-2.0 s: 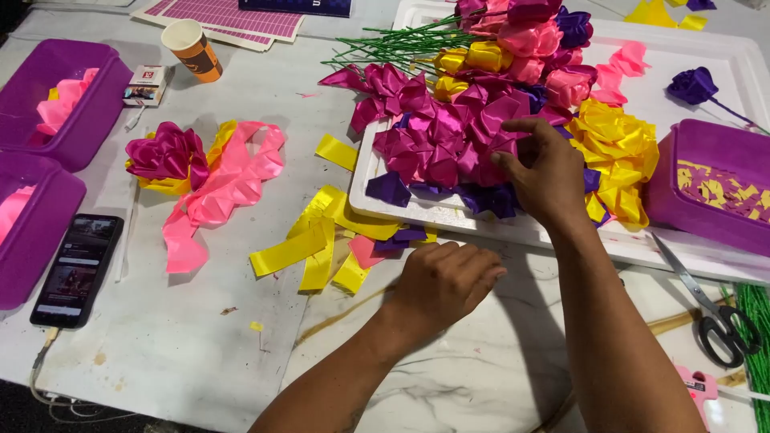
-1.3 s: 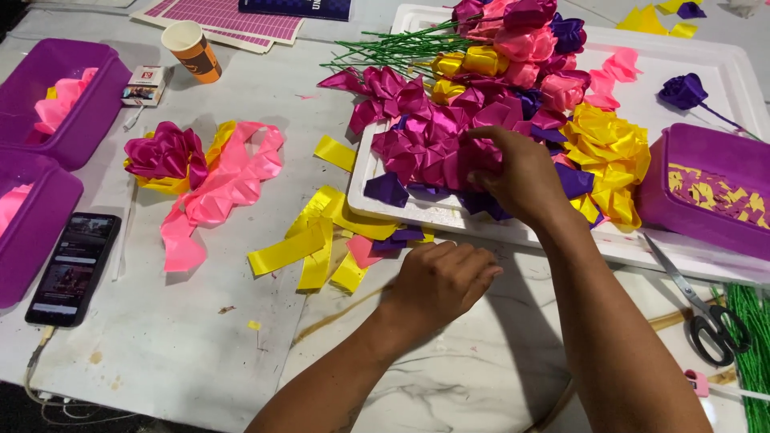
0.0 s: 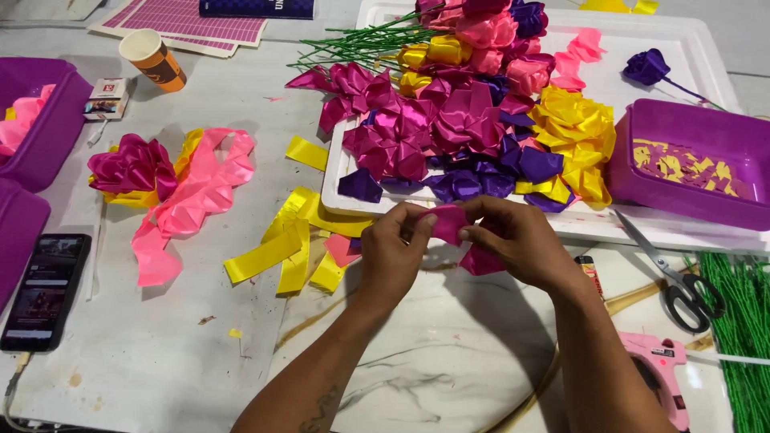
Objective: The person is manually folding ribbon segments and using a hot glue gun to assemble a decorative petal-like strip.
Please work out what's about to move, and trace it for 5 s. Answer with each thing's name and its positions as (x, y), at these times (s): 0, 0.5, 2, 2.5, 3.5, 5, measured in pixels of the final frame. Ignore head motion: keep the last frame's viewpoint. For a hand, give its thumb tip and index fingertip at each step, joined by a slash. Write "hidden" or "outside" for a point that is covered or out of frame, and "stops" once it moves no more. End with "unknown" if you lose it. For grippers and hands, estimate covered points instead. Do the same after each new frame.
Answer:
magenta folded ribbon petal: (446, 224) (443, 218) (483, 257) (487, 265) (465, 256) (469, 376)
magenta folded ribbon petal: (481, 260) (474, 293) (507, 294) (506, 273) (482, 268) (486, 395)
left hand: (429, 216)/(429, 219) (435, 224)/(426, 209) (470, 245)/(474, 240) (482, 239)/(486, 234) (460, 267)/(462, 244) (464, 382)/(475, 372)
right hand: (463, 232)/(455, 219) (496, 256)/(494, 227) (517, 284)/(516, 272) (516, 254)/(519, 242) (494, 250)/(495, 240) (432, 254)/(419, 241)

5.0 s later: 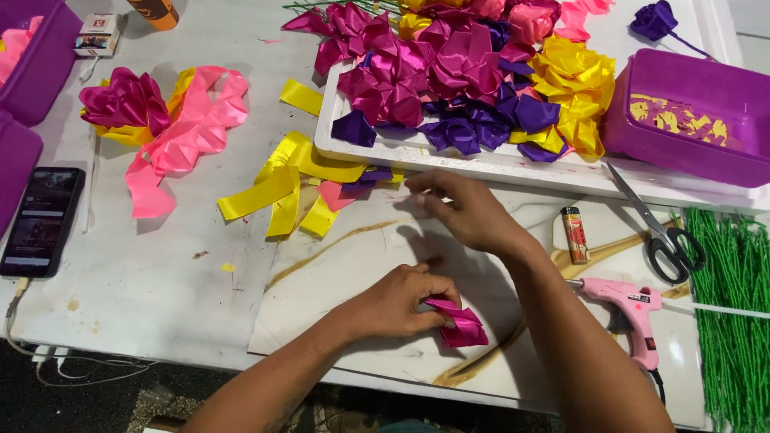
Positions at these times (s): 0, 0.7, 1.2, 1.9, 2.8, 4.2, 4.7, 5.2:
magenta folded ribbon petal: (450, 315) (450, 324) (445, 322) (423, 246) (418, 244) (406, 256) (403, 261) (419, 258)
magenta folded ribbon petal: (464, 332) (469, 343) (460, 346) (449, 261) (457, 239) (464, 254) stops
left hand: (444, 320)/(455, 311) (447, 330)/(462, 322) (447, 332)/(454, 323) (435, 258)/(431, 242) (407, 258)/(411, 210) (402, 238)/(416, 217) (395, 252)/(395, 237) (414, 239)/(404, 240)
right hand: (420, 198)/(408, 185) (383, 196)/(370, 192) (457, 182)/(441, 181) (488, 218)/(463, 206) (484, 249)/(474, 234) (468, 272)/(455, 236) (467, 256)/(460, 237) (445, 259)/(443, 240)

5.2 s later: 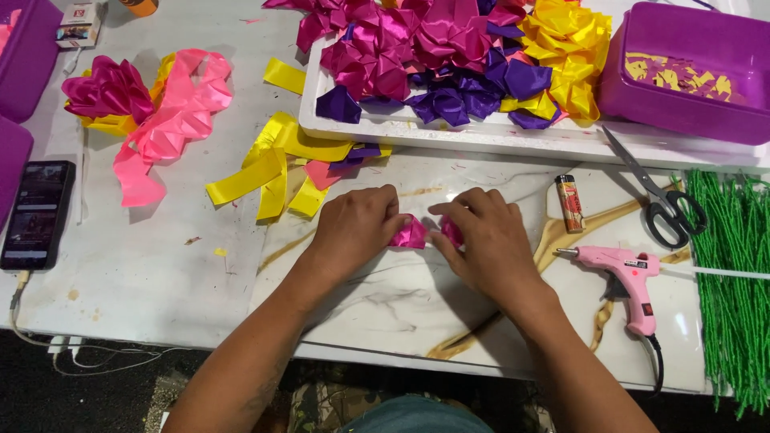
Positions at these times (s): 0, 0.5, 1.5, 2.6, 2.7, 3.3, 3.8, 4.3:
magenta folded ribbon petal: (409, 233) (421, 222) (405, 214) (416, 227) (414, 228) stops
magenta folded ribbon petal: (451, 230) (449, 238) (467, 213) stops
pink hot glue gun: (624, 266) (624, 266) (624, 266) (689, 316) (672, 313) (507, 228) (496, 232) (493, 233)
left hand: (403, 215)/(393, 216) (416, 229)/(419, 219) (401, 226)/(376, 210) (404, 227)/(421, 203) (404, 220)/(421, 207) (415, 233)/(423, 221) (418, 233)/(420, 228) (418, 235)/(420, 229)
right hand: (436, 234)/(434, 214) (449, 225)/(441, 216) (614, 202)/(628, 180) (679, 348)/(681, 314) (661, 342)/(664, 316) (503, 243)/(500, 234) (493, 249)/(497, 239) (490, 244)/(496, 235)

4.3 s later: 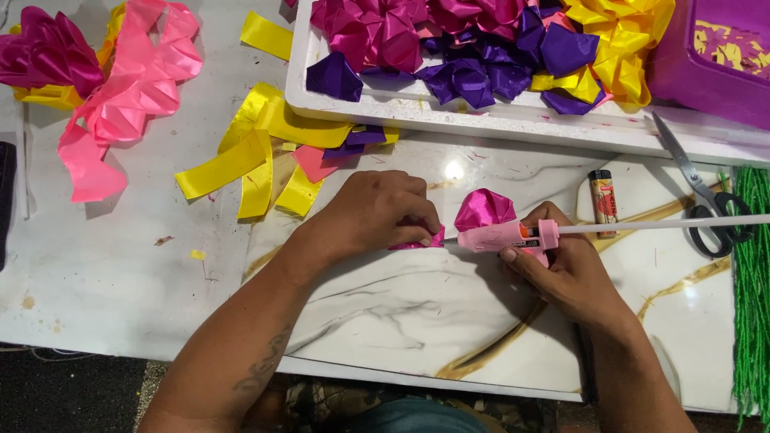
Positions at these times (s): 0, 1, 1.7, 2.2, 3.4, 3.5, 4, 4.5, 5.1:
magenta folded ribbon petal: (485, 208) (485, 208) (485, 208) (485, 208) (461, 220) stops
pink hot glue gun: (515, 237) (513, 237) (577, 265) (593, 266) (600, 271) stops
right hand: (511, 249)/(517, 237) (510, 255)/(520, 239) (552, 285)/(583, 265) (588, 285)/(624, 276) (472, 243)/(461, 230) (472, 245)/(455, 233) (470, 245)/(447, 235) (463, 248)/(446, 243) (472, 271)/(446, 244)

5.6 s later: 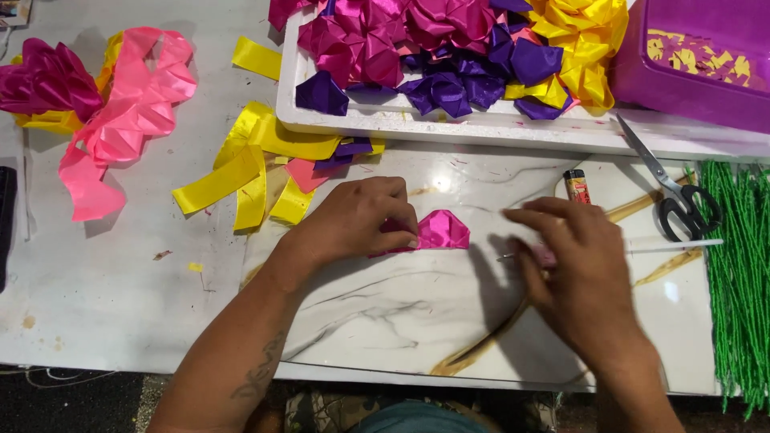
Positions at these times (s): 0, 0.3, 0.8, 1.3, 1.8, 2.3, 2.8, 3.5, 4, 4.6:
magenta folded ribbon petal: (443, 231) (441, 233) (434, 244) (431, 242) (429, 243) (429, 239) (430, 238) (423, 237) stops
magenta folded ribbon petal: hidden hidden hidden outside (467, 222) (458, 218) (457, 223) (446, 225) stops
left hand: (411, 240)/(410, 236) (433, 246)/(432, 222) (438, 253)/(421, 238) (433, 249)/(418, 235) (431, 252)/(419, 234) (433, 242)/(419, 231) stops
right hand: (512, 245)/(510, 213) (586, 251)/(604, 233) (486, 75)/(495, 45) outside/(526, 8) (480, 225)/(482, 213) (469, 230)/(467, 229) (472, 239)/(463, 231) (458, 244)/(445, 238) (456, 245)/(446, 246) (452, 244)/(443, 246)

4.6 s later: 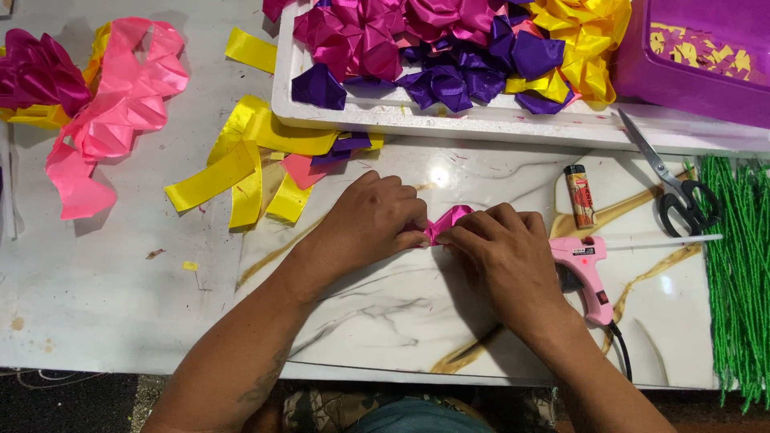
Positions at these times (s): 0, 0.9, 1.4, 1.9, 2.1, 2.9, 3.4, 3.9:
magenta folded ribbon petal: (450, 221) (453, 220) (461, 221) stops
pink hot glue gun: (579, 255) (579, 255) (579, 255) (579, 255) (579, 255) (601, 275) (514, 236) (505, 236)
left hand: (428, 237)/(414, 227) (428, 237)/(417, 224) (432, 240)/(426, 234) stops
right hand: (453, 241)/(444, 243) (458, 248)/(445, 247) (462, 248)/(443, 248) (531, 257)/(523, 236) (583, 275)/(618, 270) (594, 302)/(578, 268) (507, 252)/(503, 257) (497, 257)/(502, 245)

